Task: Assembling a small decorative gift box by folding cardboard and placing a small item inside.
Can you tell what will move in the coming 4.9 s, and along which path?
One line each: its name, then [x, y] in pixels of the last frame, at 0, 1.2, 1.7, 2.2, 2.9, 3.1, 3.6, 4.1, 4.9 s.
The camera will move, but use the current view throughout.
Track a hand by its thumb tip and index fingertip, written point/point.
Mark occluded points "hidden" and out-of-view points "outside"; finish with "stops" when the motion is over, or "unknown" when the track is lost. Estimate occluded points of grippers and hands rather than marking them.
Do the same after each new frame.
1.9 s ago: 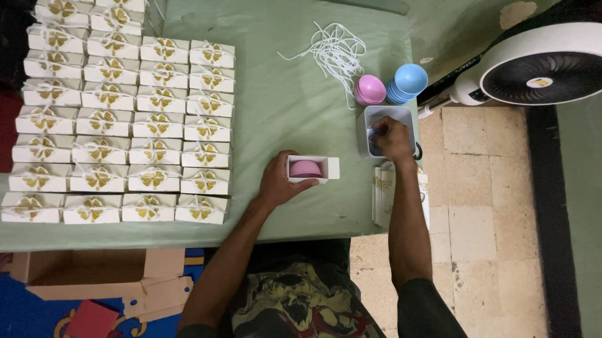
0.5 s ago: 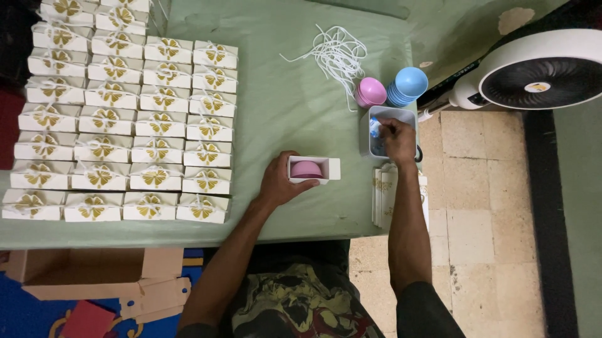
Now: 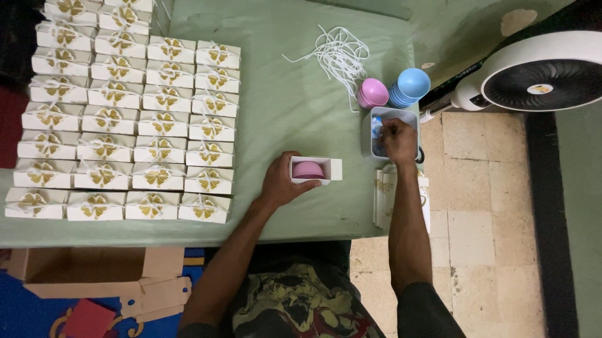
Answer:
small blue and white packet: hidden [389, 128] [398, 117] [347, 158] [318, 175] [313, 176] [311, 177] stops
right hand: [385, 128]/[380, 124] [388, 126]/[386, 117] [402, 120]/[402, 120] [349, 163]/[354, 146] [327, 172]/[325, 169] [323, 175]/[318, 171] [323, 175]/[315, 170] [336, 147]/[333, 140] [317, 127]/[332, 113]

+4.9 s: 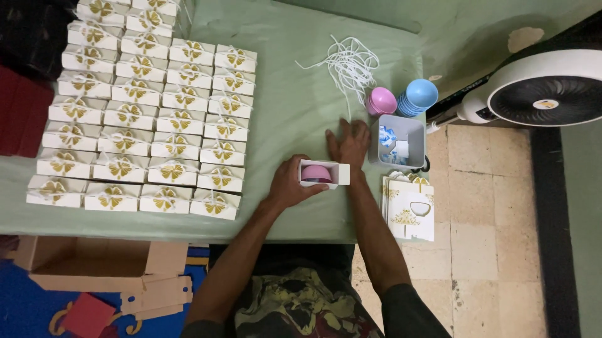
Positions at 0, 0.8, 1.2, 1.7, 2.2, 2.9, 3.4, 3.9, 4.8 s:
white and gold gift box: [322, 174] [321, 173] [322, 172] [321, 174] [319, 173] [317, 167] [315, 166] stops
white string: [347, 105] [343, 124] [345, 135] [345, 139] [350, 148] [334, 146] [334, 152] [334, 160] [334, 160]
left hand: [326, 189]/[307, 160] [325, 189]/[307, 160] [325, 188]/[307, 160] [323, 188]/[307, 152] [321, 186]/[295, 142] [343, 188]/[333, 176] [332, 181]/[330, 176] [328, 178]/[327, 173] [327, 180]/[326, 174]
right hand: [326, 132]/[342, 119] [342, 158]/[342, 152] [343, 189]/[342, 187] [342, 198]/[336, 190] [348, 190]/[346, 190] [337, 184]/[335, 183] [336, 182]/[337, 180] [332, 178]/[334, 177] [331, 177]/[332, 175]

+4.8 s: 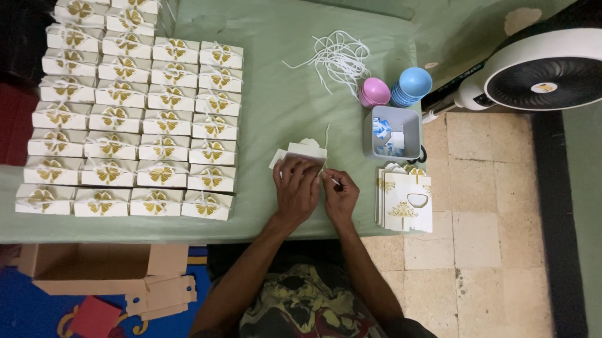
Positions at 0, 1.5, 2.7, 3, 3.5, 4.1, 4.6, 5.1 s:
white string: [326, 155] [326, 145] [322, 144] [322, 144] [321, 139] [323, 135] [324, 136] [328, 137]
left hand: [319, 176]/[318, 170] [321, 171]/[321, 168] [318, 169]/[313, 171] [315, 169]/[310, 168] [313, 168]/[308, 166] [302, 162]/[301, 160] [288, 158]/[294, 161] [289, 157]/[279, 148]
right hand: [323, 172]/[324, 170] [326, 171]/[323, 169] [323, 173]/[320, 171] [325, 170]/[320, 171] [320, 168]/[328, 154] [315, 161]/[314, 150] [298, 158]/[295, 151] [297, 158]/[296, 155]

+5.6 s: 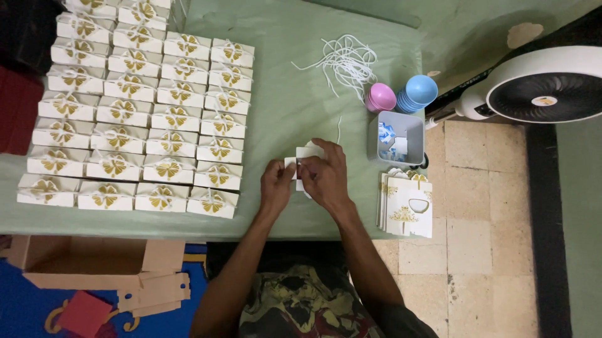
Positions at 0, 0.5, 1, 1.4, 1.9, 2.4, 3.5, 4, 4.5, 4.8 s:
white and gold gift box: [305, 168] [303, 170] [303, 170] [303, 170] [304, 170] [306, 171] [310, 173] [312, 173] [319, 173] [319, 174]
white string: [339, 134] [339, 135] [340, 139] [339, 138] [340, 139] [342, 139] [302, 168] [306, 171] [317, 172] [317, 172]
left hand: [292, 163]/[287, 172] [283, 158]/[285, 171] [284, 158]/[285, 171] [285, 157]/[287, 171] [282, 167]/[292, 165] [293, 168]/[296, 163] [287, 165]/[292, 169] stops
right hand: [304, 166]/[303, 164] [299, 168]/[299, 166] [298, 168]/[298, 168] [297, 167]/[298, 166] [298, 166]/[298, 164] [302, 167]/[302, 165] [304, 170]/[303, 166] [317, 161]/[311, 153] [344, 179]/[339, 160] [347, 183]/[338, 168]

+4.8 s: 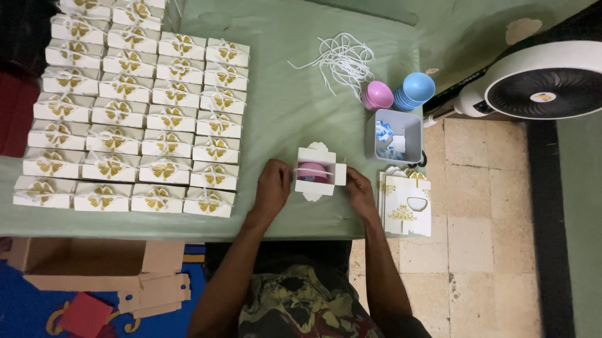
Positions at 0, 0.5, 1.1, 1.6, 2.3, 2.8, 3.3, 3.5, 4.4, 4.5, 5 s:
left hand: [286, 167]/[286, 171] [288, 174]/[289, 160] [288, 173]/[294, 171] [285, 172]/[290, 170] [285, 170]/[289, 169] [287, 171]/[293, 169] [288, 171]/[293, 171] [289, 170]/[294, 171] [288, 171]/[294, 171] [288, 171]/[294, 171] [286, 183]/[286, 153]
right hand: [345, 182]/[336, 167] [337, 180]/[334, 176] [341, 180]/[336, 183] [347, 177]/[337, 179] [343, 179]/[338, 179] [337, 180]/[334, 184] [339, 179]/[337, 182] [339, 178]/[336, 183] [341, 181]/[337, 185] [339, 181]/[337, 186] [346, 182]/[345, 165]

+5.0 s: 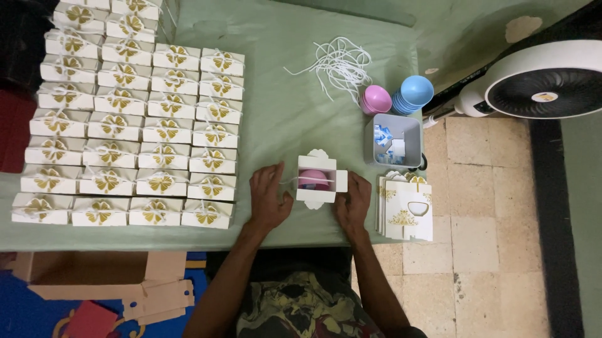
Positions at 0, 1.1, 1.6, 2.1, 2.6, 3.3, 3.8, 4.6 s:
left hand: [285, 191]/[283, 161] [293, 196]/[305, 172] [303, 198]/[310, 175] [307, 195]/[309, 175] [306, 185]/[310, 180] [307, 178]/[296, 156] [307, 179]/[300, 155] [312, 172]/[310, 166]
right hand: [345, 189]/[344, 172] [333, 194]/[329, 174] [334, 194]/[329, 173] [329, 195]/[330, 174] [327, 192]/[332, 173] [325, 179]/[331, 170] [325, 179]/[333, 165] [318, 185]/[323, 181]

